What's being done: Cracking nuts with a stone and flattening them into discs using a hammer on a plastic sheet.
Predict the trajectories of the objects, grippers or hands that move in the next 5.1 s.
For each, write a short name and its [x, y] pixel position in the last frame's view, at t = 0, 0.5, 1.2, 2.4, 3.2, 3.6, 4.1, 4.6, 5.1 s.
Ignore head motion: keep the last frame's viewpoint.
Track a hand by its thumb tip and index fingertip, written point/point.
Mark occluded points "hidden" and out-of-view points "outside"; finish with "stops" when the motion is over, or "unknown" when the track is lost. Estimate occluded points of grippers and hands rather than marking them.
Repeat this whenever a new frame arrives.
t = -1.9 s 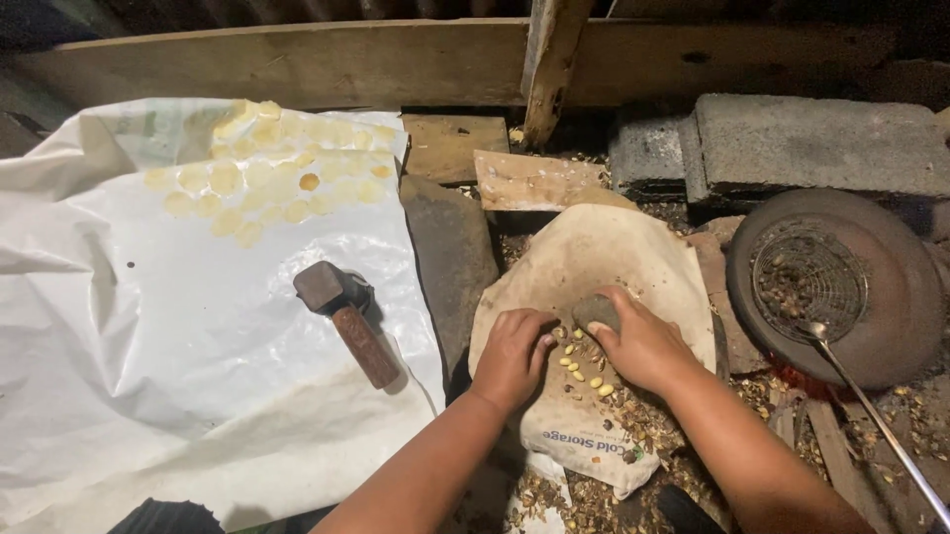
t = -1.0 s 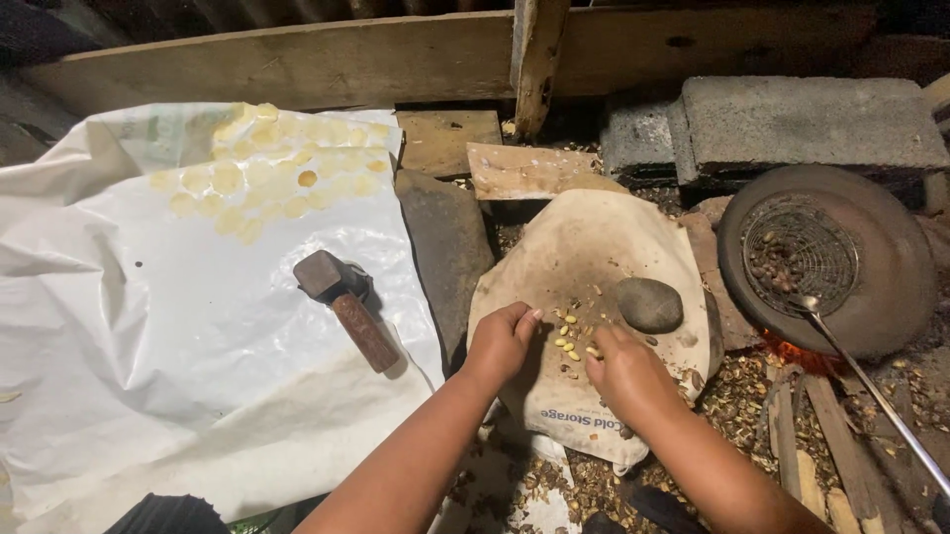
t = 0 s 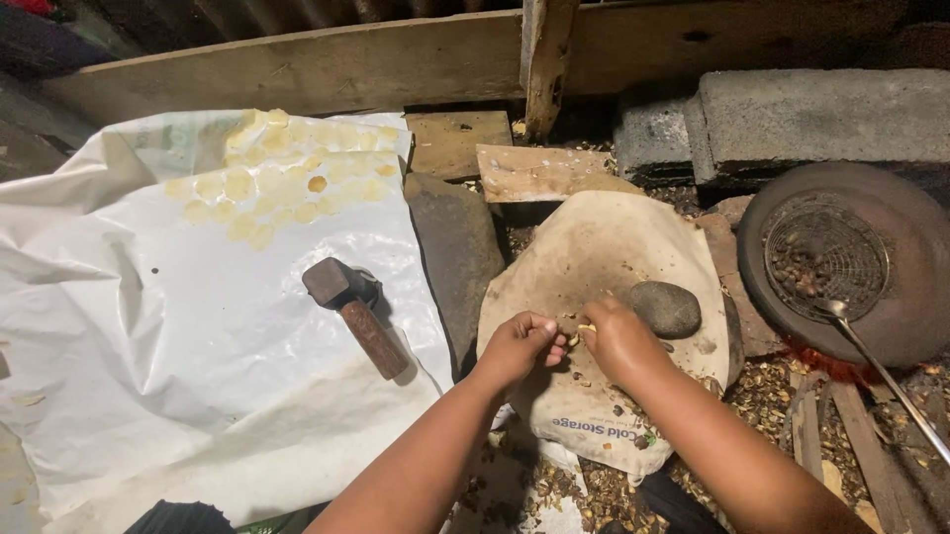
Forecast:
square-headed hammer with wooden handle: [353, 309] [353, 309] [353, 309] [353, 309] [353, 309] [353, 309] [268, 272] [376, 261] [272, 145]
handful of yellow shelled nuts: [579, 335] [568, 353] hidden [585, 350] [627, 411] hidden hidden hidden hidden
left hand: [550, 325]/[552, 328] [570, 314]/[580, 333] [543, 301]/[553, 306] [574, 317]/[615, 307] [617, 358]/[634, 368] [429, 194]/[440, 199] [266, 242]/[279, 233] [321, 247]/[326, 231] [355, 223]/[355, 219]
right hand: [586, 335]/[587, 324] [583, 335]/[579, 322] [610, 342]/[611, 324] [611, 364]/[612, 339] outside [829, 336]/[851, 293] [323, 296]/[344, 286] [410, 293]/[438, 277] [356, 184]/[370, 164]

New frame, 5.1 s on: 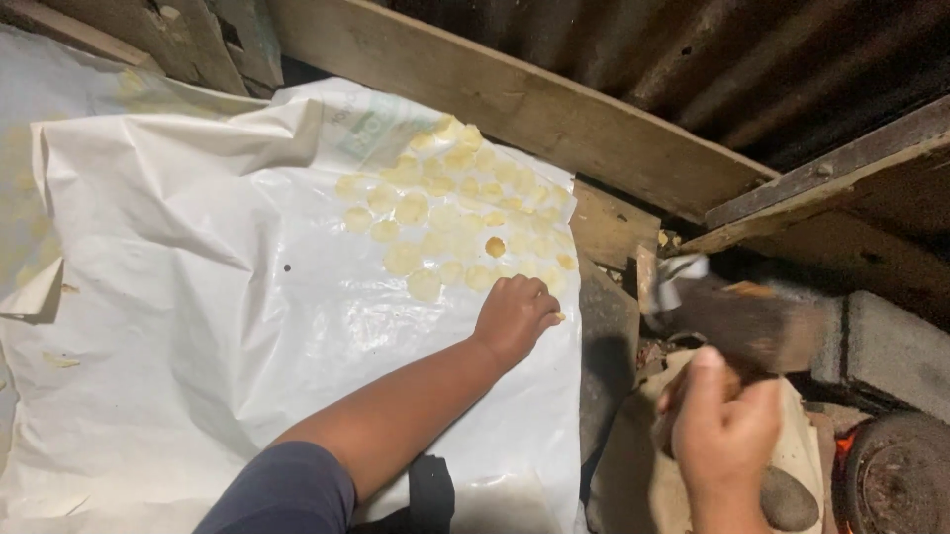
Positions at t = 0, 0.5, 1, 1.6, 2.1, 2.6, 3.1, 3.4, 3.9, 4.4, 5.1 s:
square-headed hammer with wooden handle: [730, 341] [623, 310] [577, 329] [553, 316] [584, 293] [546, 303] [594, 310] [511, 307] [518, 296] [535, 295] [484, 292]
left hand: [555, 322]/[554, 317] [503, 323]/[505, 314] [496, 322]/[498, 317] [479, 321]/[476, 317] [502, 317]/[496, 311] [456, 327]/[470, 308] [464, 325]/[462, 280] [454, 349]/[452, 314] [435, 334]/[443, 327] [433, 315]/[439, 290] [391, 313]/[393, 289]
right hand: [695, 361]/[706, 341] [591, 331]/[617, 335] [576, 347]/[594, 333] [543, 336]/[579, 328] [559, 315]/[588, 315] [541, 328]/[565, 326] [555, 325]/[569, 320] [505, 337]/[535, 335] [506, 329]/[535, 324] [507, 323]/[522, 306] [475, 321]/[504, 323]

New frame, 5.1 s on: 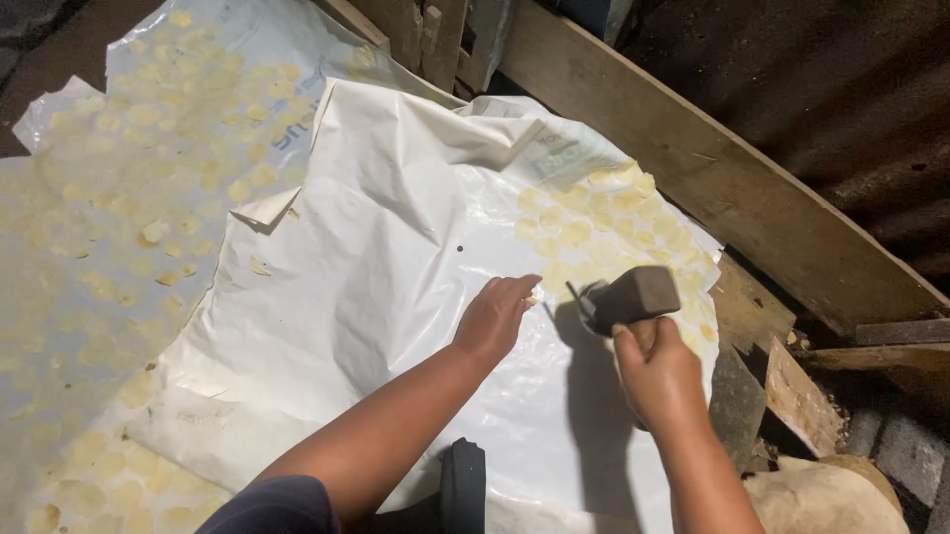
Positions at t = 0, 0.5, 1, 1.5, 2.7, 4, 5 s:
square-headed hammer with wooden handle: [635, 309] [550, 299] [548, 272] [553, 264] [624, 417] [624, 417] [594, 351]
left hand: [525, 302]/[533, 282] [480, 309]/[491, 286] [482, 310]/[492, 290] [477, 306]/[489, 301] [487, 302]/[481, 265] [654, 441]/[664, 477] [494, 280]/[505, 266]
right hand: [614, 333]/[636, 344] [545, 327]/[571, 330] [549, 304]/[578, 304] [547, 289]/[577, 293] [637, 475]/[650, 457] [650, 491]/[649, 485] [588, 379]/[615, 363]

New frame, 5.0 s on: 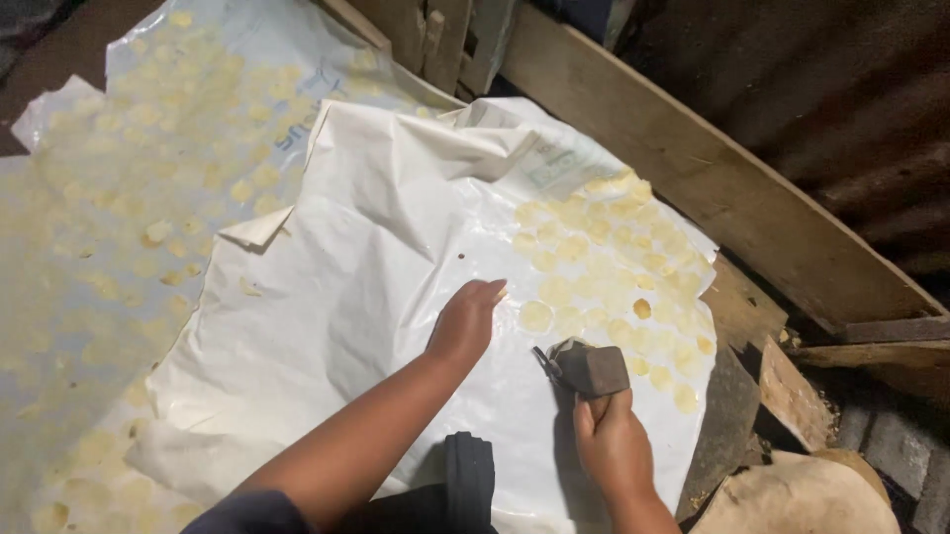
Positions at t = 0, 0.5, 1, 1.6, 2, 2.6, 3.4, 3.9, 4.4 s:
square-headed hammer with wooden handle: [592, 381] [564, 266] [525, 287] [560, 252] [528, 292] [539, 251] [538, 318] [560, 468] [575, 471]
white plastic sheet with flattened nut discs: [433, 314] [433, 314] [433, 314] [433, 314] [433, 314] [433, 314] [433, 314] [431, 314] [462, 295]
left hand: [492, 308]/[502, 294] [480, 296]/[485, 296] [458, 303]/[465, 300] [483, 298]/[482, 270] [464, 303]/[468, 277] [458, 305]/[469, 296] [453, 311]/[464, 304] [522, 167]/[531, 134] [552, 143]/[565, 137]
right hand: [586, 409]/[612, 392] [552, 288]/[576, 285] [523, 303]/[549, 302] [534, 281]/[568, 285] [518, 314]/[547, 313] [527, 276]/[556, 275] [534, 353]/[556, 351] [550, 496]/[563, 471] [572, 511]/[579, 482]

